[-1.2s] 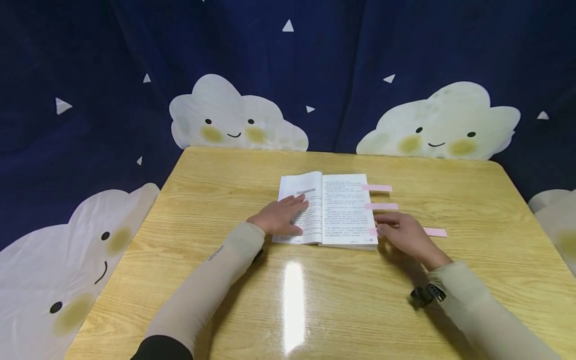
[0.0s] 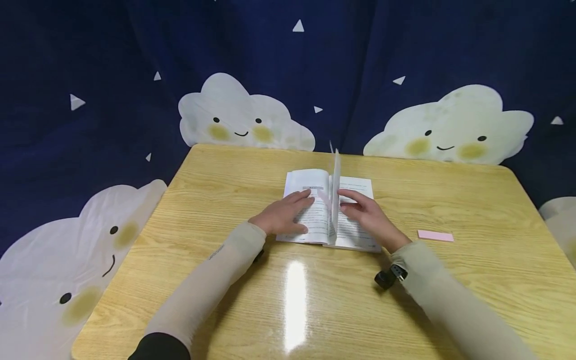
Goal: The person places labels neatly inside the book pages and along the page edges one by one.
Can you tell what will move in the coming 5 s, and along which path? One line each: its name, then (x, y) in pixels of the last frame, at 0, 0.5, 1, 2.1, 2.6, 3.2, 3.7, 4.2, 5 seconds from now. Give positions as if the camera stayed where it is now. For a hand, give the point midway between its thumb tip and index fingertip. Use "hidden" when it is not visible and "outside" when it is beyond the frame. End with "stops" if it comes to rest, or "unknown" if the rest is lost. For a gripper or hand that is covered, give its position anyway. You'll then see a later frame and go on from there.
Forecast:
left hand: (314, 214) (311, 207) (291, 186) (322, 217) (319, 223) stops
right hand: (343, 200) (335, 200) (330, 202) (341, 223) (347, 233) (351, 231) (350, 232) (351, 232) (363, 224)

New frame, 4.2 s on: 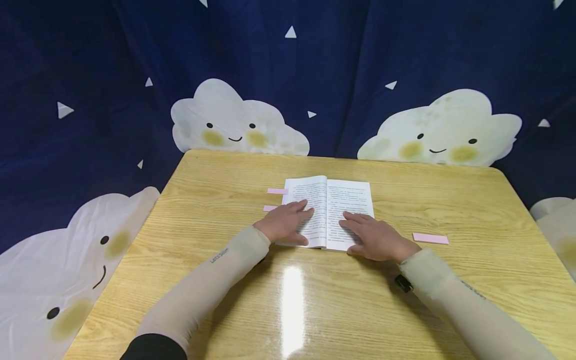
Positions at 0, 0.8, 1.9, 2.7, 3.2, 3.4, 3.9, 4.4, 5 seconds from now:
right hand: (347, 236) (358, 228) (429, 240) (432, 238) stops

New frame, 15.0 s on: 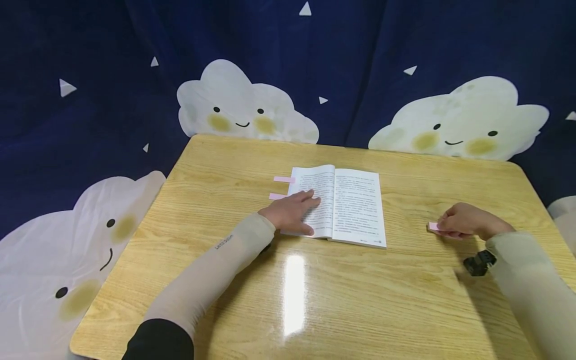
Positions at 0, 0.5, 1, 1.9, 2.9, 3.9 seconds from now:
pink sticky label: (438, 227) (438, 226) (439, 226) (400, 194) (381, 183) (379, 183)
right hand: (440, 230) (439, 229) (440, 228) (403, 195) (384, 183) (382, 184)

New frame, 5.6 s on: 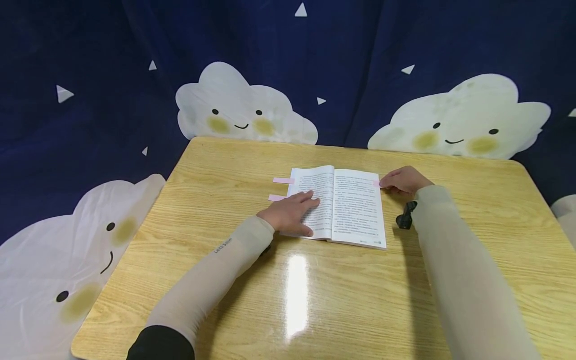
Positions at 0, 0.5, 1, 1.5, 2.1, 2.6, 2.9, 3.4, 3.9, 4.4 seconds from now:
right hand: (382, 185) (379, 187) (383, 183) (384, 185) (392, 179) (430, 179) (446, 184) (458, 202) (459, 216) (448, 231)

